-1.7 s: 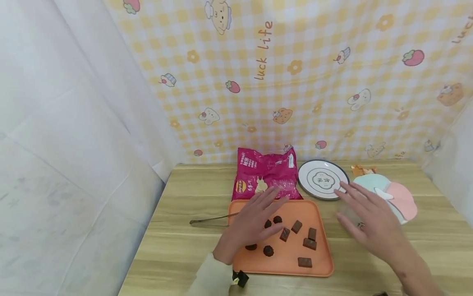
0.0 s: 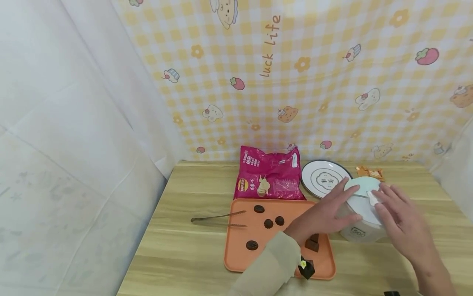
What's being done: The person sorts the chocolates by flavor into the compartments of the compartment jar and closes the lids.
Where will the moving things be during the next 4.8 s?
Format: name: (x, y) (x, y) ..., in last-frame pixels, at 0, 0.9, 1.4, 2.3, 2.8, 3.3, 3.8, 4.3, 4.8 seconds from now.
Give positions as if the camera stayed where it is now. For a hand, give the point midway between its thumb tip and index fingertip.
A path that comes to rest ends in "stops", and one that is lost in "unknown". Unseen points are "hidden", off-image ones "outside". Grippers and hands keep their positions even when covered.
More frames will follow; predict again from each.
left hand: (359, 200) (350, 195) (349, 193) (348, 192) (335, 189) (287, 190) (245, 207) (223, 219) (219, 223)
right hand: (376, 199) (364, 211) (368, 203) (379, 199) stops

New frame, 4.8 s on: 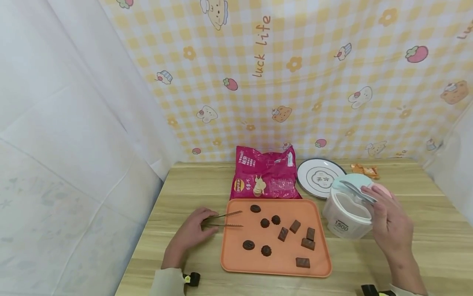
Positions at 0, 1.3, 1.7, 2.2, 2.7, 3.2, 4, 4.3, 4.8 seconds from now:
metal tongs: (217, 220) (225, 234) (227, 241) (229, 243) (229, 243) (233, 238) (288, 215) (310, 209) (327, 201)
oval dark chocolate: (248, 245) (248, 245) (248, 245) (249, 245) (249, 245) (253, 238) (309, 216) (332, 211) (350, 204)
left hand: (215, 224) (221, 236) (222, 243) (224, 246) (224, 247) (227, 240) (278, 215) (298, 210) (314, 202)

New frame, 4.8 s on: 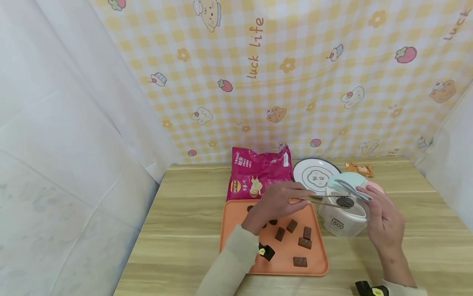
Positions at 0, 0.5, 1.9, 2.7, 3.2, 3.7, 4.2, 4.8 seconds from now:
metal tongs: (322, 200) (324, 202) (295, 202) (240, 207) (233, 210) (232, 212) (232, 211) (239, 208)
oval dark chocolate: (251, 209) (251, 209) (251, 209) (251, 209) (251, 209) (252, 209) (252, 210) (260, 204)
left hand: (310, 201) (313, 202) (285, 204) (235, 209) (227, 212) (225, 213) (225, 214) (230, 210)

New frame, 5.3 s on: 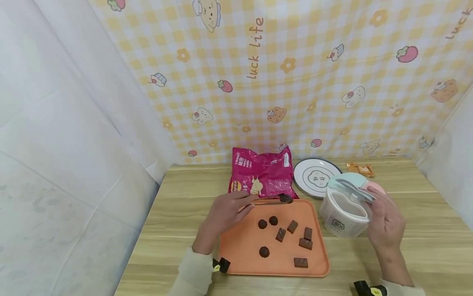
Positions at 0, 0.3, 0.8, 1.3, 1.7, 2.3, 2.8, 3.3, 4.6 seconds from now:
metal tongs: (264, 201) (284, 202) (312, 199) (322, 202) (324, 203) (322, 203) (314, 205) (279, 211) (221, 222)
oval dark chocolate: (286, 199) (306, 200) (334, 198) (345, 202) (347, 205) hidden hidden hidden hidden
left hand: (254, 204) (271, 205) (295, 202) (306, 204) (309, 205) (308, 206) (300, 208) (272, 214) (218, 225)

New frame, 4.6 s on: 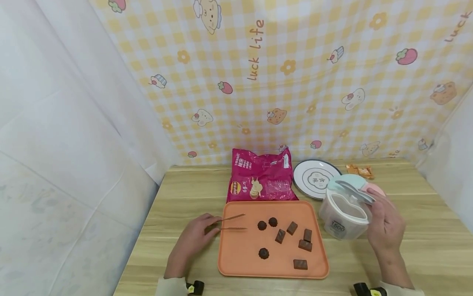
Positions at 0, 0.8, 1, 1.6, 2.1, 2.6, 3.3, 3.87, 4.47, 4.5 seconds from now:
left hand: (218, 226) (224, 220) (246, 213) (319, 186) (337, 182) (340, 191) (341, 201) (351, 208) stops
right hand: (372, 198) (375, 199) (375, 200) (374, 198) (374, 200) (366, 203) (361, 206) (360, 205) (373, 197) (373, 197)

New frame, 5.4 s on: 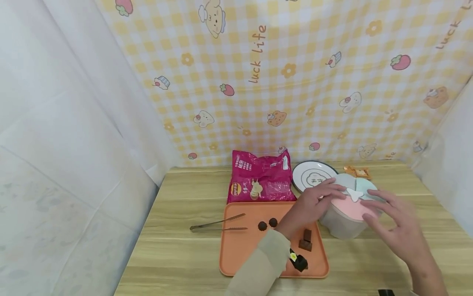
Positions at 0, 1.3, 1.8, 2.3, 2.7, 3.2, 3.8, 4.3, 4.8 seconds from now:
left hand: (341, 197) (344, 197) (341, 186) (340, 186) (332, 185) (293, 192) (242, 208) (220, 223) (215, 228)
right hand: (362, 212) (361, 204) (370, 199) (374, 200) stops

